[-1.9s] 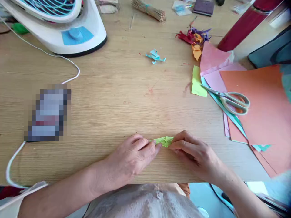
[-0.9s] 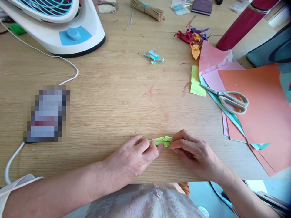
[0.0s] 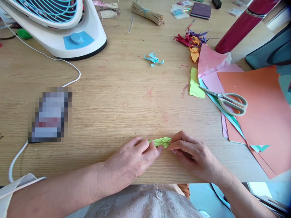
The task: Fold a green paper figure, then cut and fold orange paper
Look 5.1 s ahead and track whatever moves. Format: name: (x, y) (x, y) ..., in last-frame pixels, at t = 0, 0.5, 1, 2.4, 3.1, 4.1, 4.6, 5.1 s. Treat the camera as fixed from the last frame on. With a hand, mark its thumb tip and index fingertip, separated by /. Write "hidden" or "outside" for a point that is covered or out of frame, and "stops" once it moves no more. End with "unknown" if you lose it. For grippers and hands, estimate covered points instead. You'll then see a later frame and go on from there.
lime green origami figure: (163, 142) (163, 142) (168, 149) (189, 80) (184, 84) (188, 86) (194, 81) (172, 100)
left hand: (146, 155)/(161, 148) (146, 157)/(161, 148) (154, 146)/(155, 147) (195, 94)/(186, 96) (184, 94)/(179, 103) (180, 103)/(176, 107) (183, 106)/(184, 102) (182, 87)/(174, 90)
right hand: (175, 149)/(168, 153) (175, 149)/(168, 152) (173, 148)/(170, 137) (190, 77)/(185, 90) (182, 82)/(180, 96) (192, 81)/(187, 96) (198, 78)/(194, 96) (171, 96)/(178, 107)

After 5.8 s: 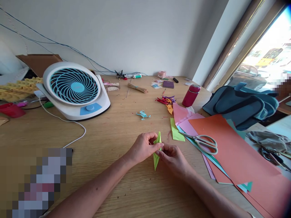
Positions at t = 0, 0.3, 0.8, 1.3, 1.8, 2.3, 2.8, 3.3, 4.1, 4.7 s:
lime green origami figure: (157, 150) (157, 153) (162, 144) (161, 144) (158, 164) (162, 173) stops
left hand: (163, 144)/(154, 146) (163, 137)/(155, 144) (164, 140)/(164, 143) (165, 144)/(165, 146) (158, 171)/(155, 171) (159, 181)/(158, 181) (157, 178)/(160, 183) (154, 187)/(161, 183) (156, 186)/(162, 182) (156, 187)/(163, 180)
right hand: (155, 152)/(159, 156) (155, 153)/(163, 159) (160, 145)/(164, 150) (163, 141)/(165, 146) (162, 157)/(167, 157) (167, 165)/(169, 167) (168, 171)/(166, 172) (166, 175)/(166, 177) (170, 170)/(171, 176) (168, 171)/(171, 173)

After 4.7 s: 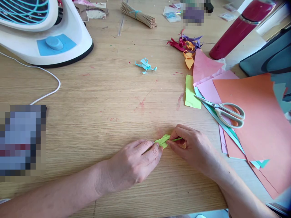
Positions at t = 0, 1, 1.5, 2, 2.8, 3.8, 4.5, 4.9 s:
left hand: (154, 158)/(163, 151) (155, 156)/(162, 150) (155, 156)/(162, 151) (157, 156)/(161, 152) (158, 155)/(164, 148) (154, 154)/(168, 147) stops
right hand: (170, 141)/(174, 144) (172, 141)/(175, 146) (175, 144)/(175, 150) (182, 158)/(180, 162) (182, 157)/(183, 163) (192, 162)/(180, 159) (201, 158)/(188, 149) (183, 166)/(173, 154)

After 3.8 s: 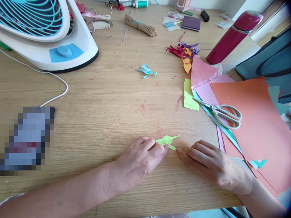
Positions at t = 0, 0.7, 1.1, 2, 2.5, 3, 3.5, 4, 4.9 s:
lime green origami figure: (165, 141) (167, 142) (166, 142) (166, 141) (168, 142) (172, 146) (163, 132) (162, 128) (161, 132)
left hand: (154, 153)/(168, 146) (153, 157)/(168, 146) (153, 158)/(168, 146) (154, 157)/(168, 146) (161, 148)/(165, 147) (169, 148)/(167, 145) (167, 137)/(165, 134) (162, 132)/(160, 135) (166, 137)/(162, 140)
right hand: (190, 161)/(179, 158) (199, 156)/(185, 147) (182, 164)/(172, 152) (186, 164)/(177, 153) (186, 164)/(175, 153) (193, 160)/(187, 150) (167, 135)/(168, 139) (167, 130)/(168, 134) (166, 134)/(170, 138)

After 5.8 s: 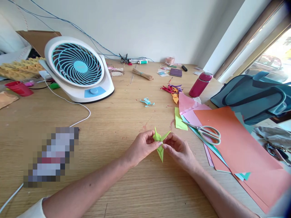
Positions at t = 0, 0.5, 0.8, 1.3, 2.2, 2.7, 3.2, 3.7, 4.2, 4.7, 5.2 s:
right hand: (163, 144)/(163, 143) (159, 149)/(163, 151) (157, 149)/(162, 151) (158, 148)/(162, 151) (158, 150)/(163, 152) (159, 148)/(164, 150) (163, 142)/(166, 147) (165, 141)/(166, 146) (162, 146)/(165, 146) stops

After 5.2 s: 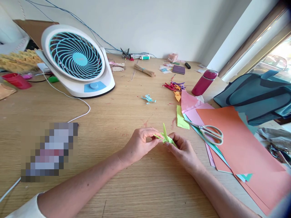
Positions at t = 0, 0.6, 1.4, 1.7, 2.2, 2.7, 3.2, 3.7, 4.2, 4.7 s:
lime green origami figure: (166, 139) (165, 139) (165, 141) (165, 142) (167, 145) (168, 146) (165, 140) stops
left hand: (162, 139)/(164, 141) (160, 140)/(161, 142) (157, 140)/(163, 144) (157, 142)/(164, 147) (160, 145)/(167, 149) (161, 146)/(168, 151) (168, 153)/(164, 137) (166, 142)/(162, 144) (164, 144)/(163, 147) (166, 140)/(160, 145)
right hand: (164, 143)/(167, 145) (164, 143)/(166, 145) (165, 144)/(166, 147) (166, 146)/(167, 147) (168, 145)/(164, 153) (167, 147)/(163, 155) (166, 142)/(167, 152) (164, 143)/(165, 150) (164, 144)/(164, 152) (166, 141)/(163, 146)

